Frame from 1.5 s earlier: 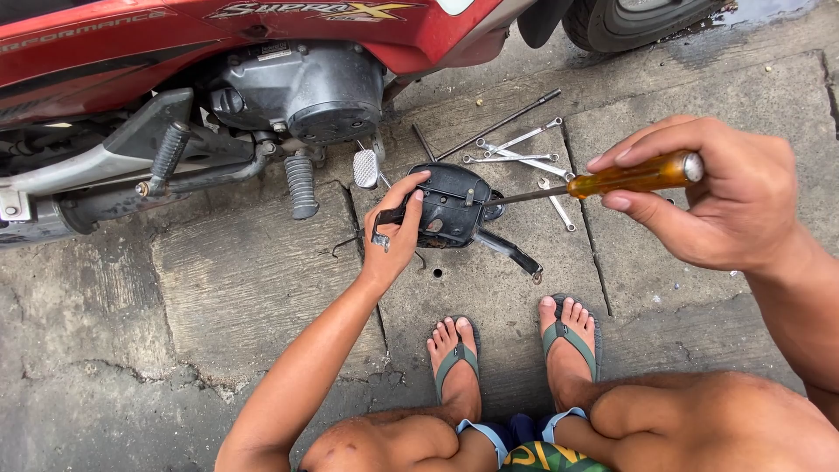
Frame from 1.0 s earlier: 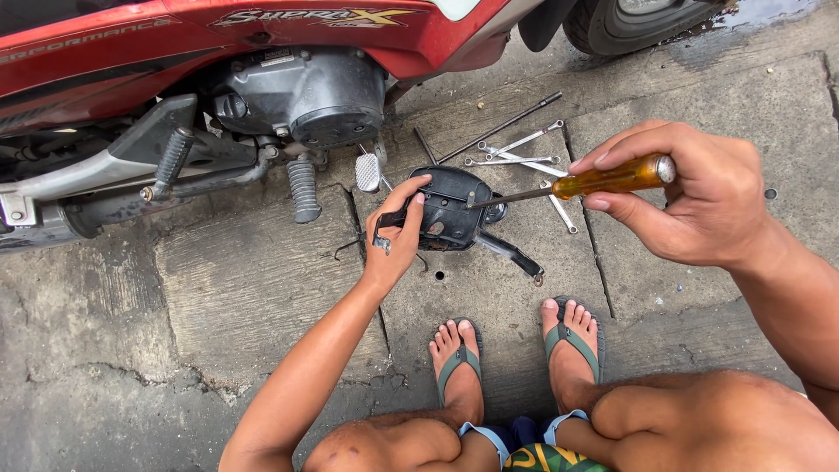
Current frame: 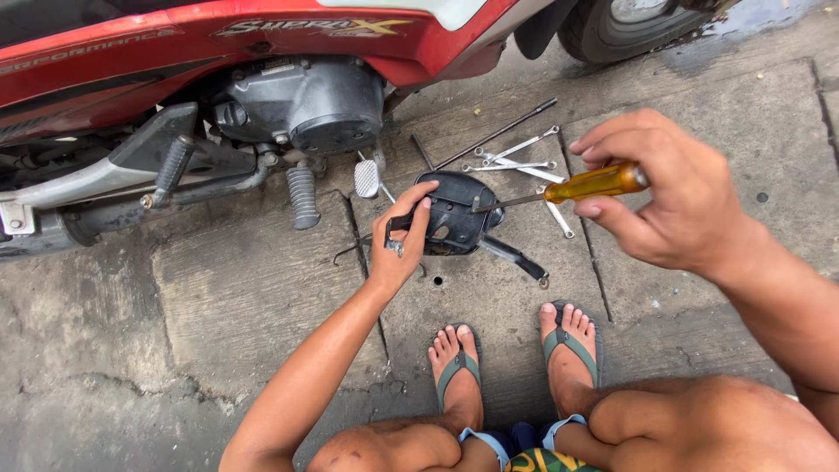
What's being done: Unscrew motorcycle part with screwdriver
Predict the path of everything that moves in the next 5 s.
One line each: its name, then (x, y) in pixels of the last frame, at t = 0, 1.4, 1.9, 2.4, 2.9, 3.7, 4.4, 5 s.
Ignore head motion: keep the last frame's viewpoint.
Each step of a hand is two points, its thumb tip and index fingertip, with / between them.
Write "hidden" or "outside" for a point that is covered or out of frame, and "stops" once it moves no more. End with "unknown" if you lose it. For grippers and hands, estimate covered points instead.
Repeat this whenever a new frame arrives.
amber-handled screwdriver: (552, 194) (605, 198) (616, 198) (618, 199) (615, 193) (615, 197) (606, 200) (614, 201)
black motorcycle part with hoses: (452, 214) (476, 213) (478, 198) (480, 202) (485, 205) (484, 206) (478, 203) (484, 206)
left hand: (423, 202)/(435, 184) (452, 210)/(463, 205) (454, 195)/(463, 191) (454, 195)/(466, 192) (465, 203)/(475, 196) (467, 209)/(475, 201) (461, 204)/(469, 197) (468, 207)/(475, 199)
right hand: (576, 209)/(594, 153) (621, 195)/(663, 188) (631, 215)/(640, 189) (638, 211)/(645, 190) (642, 186)/(641, 178) (633, 216)/(632, 193) (644, 211)/(625, 214) (629, 205)/(636, 177)

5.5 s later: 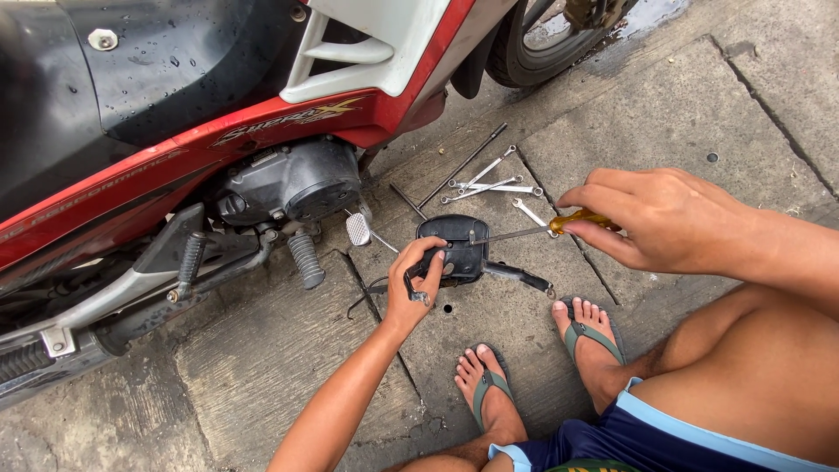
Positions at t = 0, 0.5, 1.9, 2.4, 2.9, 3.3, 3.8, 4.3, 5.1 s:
amber-handled screwdriver: (553, 227) (555, 217) (549, 212) stops
left hand: (437, 254)/(444, 244) (442, 254)/(450, 244) (441, 254)/(448, 243) (440, 253)/(447, 242) (434, 251)/(441, 240) (441, 251)/(447, 232) (444, 250)/(447, 231) (443, 241)/(449, 229) (419, 237)/(433, 229)
right hand: (572, 233)/(567, 205) (571, 186)/(641, 209) (576, 212)/(591, 187) (576, 200)/(581, 189) (576, 207)/(568, 182) (572, 198)/(577, 175) (565, 208)/(565, 173) (561, 202)/(561, 169) (562, 193)/(588, 200)

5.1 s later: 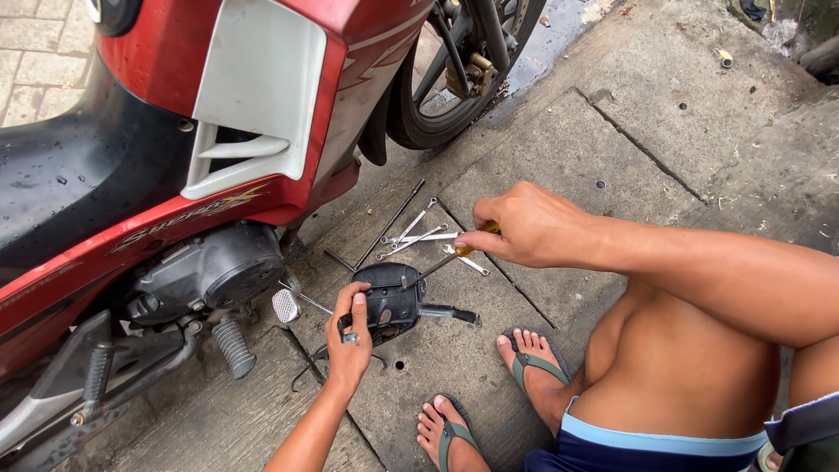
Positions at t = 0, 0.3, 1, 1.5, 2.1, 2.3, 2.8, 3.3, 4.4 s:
amber-handled screwdriver: (460, 250) (456, 250) (435, 249) (436, 258) (444, 264) (441, 277) (447, 293) (456, 276) (457, 263)
black motorcycle part with hoses: (388, 298) (389, 299) (370, 303) (363, 304) (373, 309) (377, 311) (381, 315) (385, 319) (371, 313)
left hand: (352, 296)/(365, 285) (362, 294)/(372, 286) (336, 301)/(346, 291) (331, 305)/(340, 294) (344, 310)/(355, 300) (349, 311)/(361, 299) (353, 312)/(365, 303) (356, 314)/(370, 307) (340, 310)/(351, 302)
right hand: (464, 237)/(488, 238) (457, 242)/(477, 236) (449, 254)/(439, 229) (451, 258)/(447, 245) (443, 255)/(449, 240) (444, 277)/(444, 262) (465, 306)/(480, 299) (453, 262)/(460, 245) (462, 269)/(461, 240)

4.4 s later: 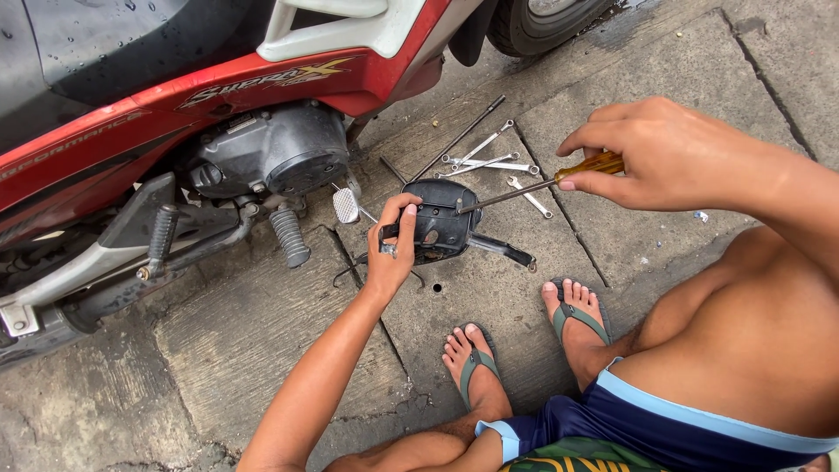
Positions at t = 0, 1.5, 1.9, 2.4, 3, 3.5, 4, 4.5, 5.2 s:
amber-handled screwdriver: (557, 180) (547, 181) (560, 187) (553, 193) (553, 201) (550, 195) (553, 186) (544, 188) (544, 185)
left hand: (409, 209)/(419, 203) (413, 211)/(422, 204) (419, 213)/(428, 205) (420, 211)/(431, 204) (421, 212)/(431, 204) (413, 208)/(424, 203) (421, 211)/(433, 204) (416, 213)/(425, 195) (408, 210)/(402, 188)
right hand: (565, 186)/(567, 154) (588, 183)/(565, 187) (571, 195)/(577, 152) (569, 203)/(565, 187) (566, 210)/(557, 201) (585, 204)/(567, 206) (567, 185)/(570, 168) (554, 195)/(553, 162) (558, 193)/(557, 167)

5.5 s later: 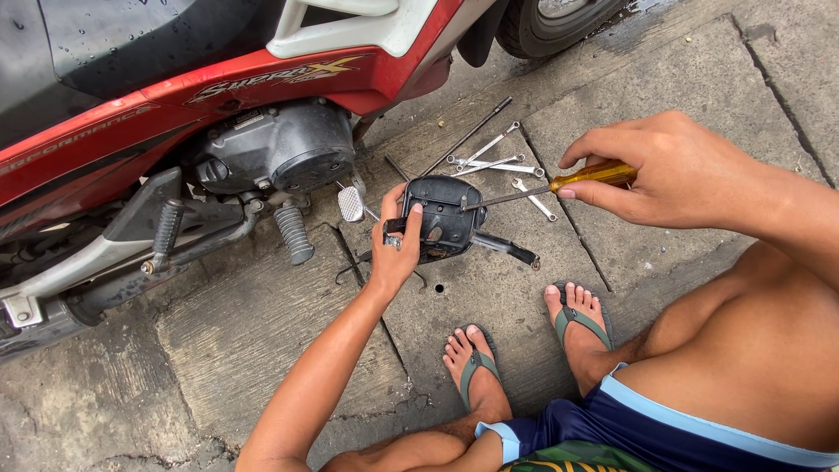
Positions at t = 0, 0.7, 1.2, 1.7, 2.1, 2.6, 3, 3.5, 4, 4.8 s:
amber-handled screwdriver: (554, 187) (554, 189) (552, 186) (553, 188) (553, 188) (552, 186) (551, 188) (560, 187) (570, 188) (579, 188)
left hand: (415, 207)/(409, 187) (416, 207)/(410, 189) (413, 211)/(409, 191) (411, 211)/(411, 192) (408, 211)/(409, 193) (409, 206)/(410, 195) (407, 203)/(407, 191) (414, 208)/(413, 200) (433, 212)/(433, 206) (424, 212)/(432, 200)
right hand: (568, 196)/(567, 171) (570, 202)/(568, 183) (566, 198)/(564, 176) (565, 203)/(563, 181) (568, 202)/(564, 181) (569, 201)/(563, 179) (567, 207)/(560, 183) (573, 200)/(567, 173) (573, 193)/(572, 169) (587, 185)/(578, 175)

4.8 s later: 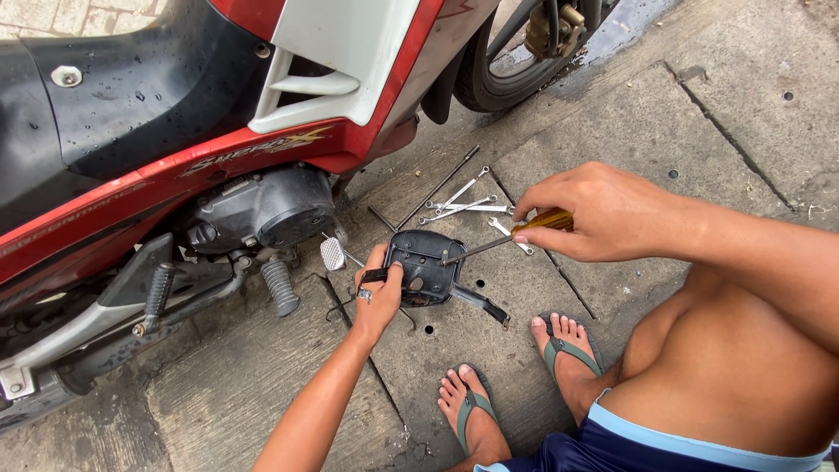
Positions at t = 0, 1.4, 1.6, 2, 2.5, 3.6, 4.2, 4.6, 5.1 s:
right hand: (522, 230)/(515, 221) (528, 238)/(551, 240) (531, 236)/(555, 237) (531, 243)/(546, 232) (538, 239)/(537, 234) (524, 239)/(521, 225) (527, 237)/(524, 212) (521, 218)/(518, 206) (531, 233)/(525, 219)

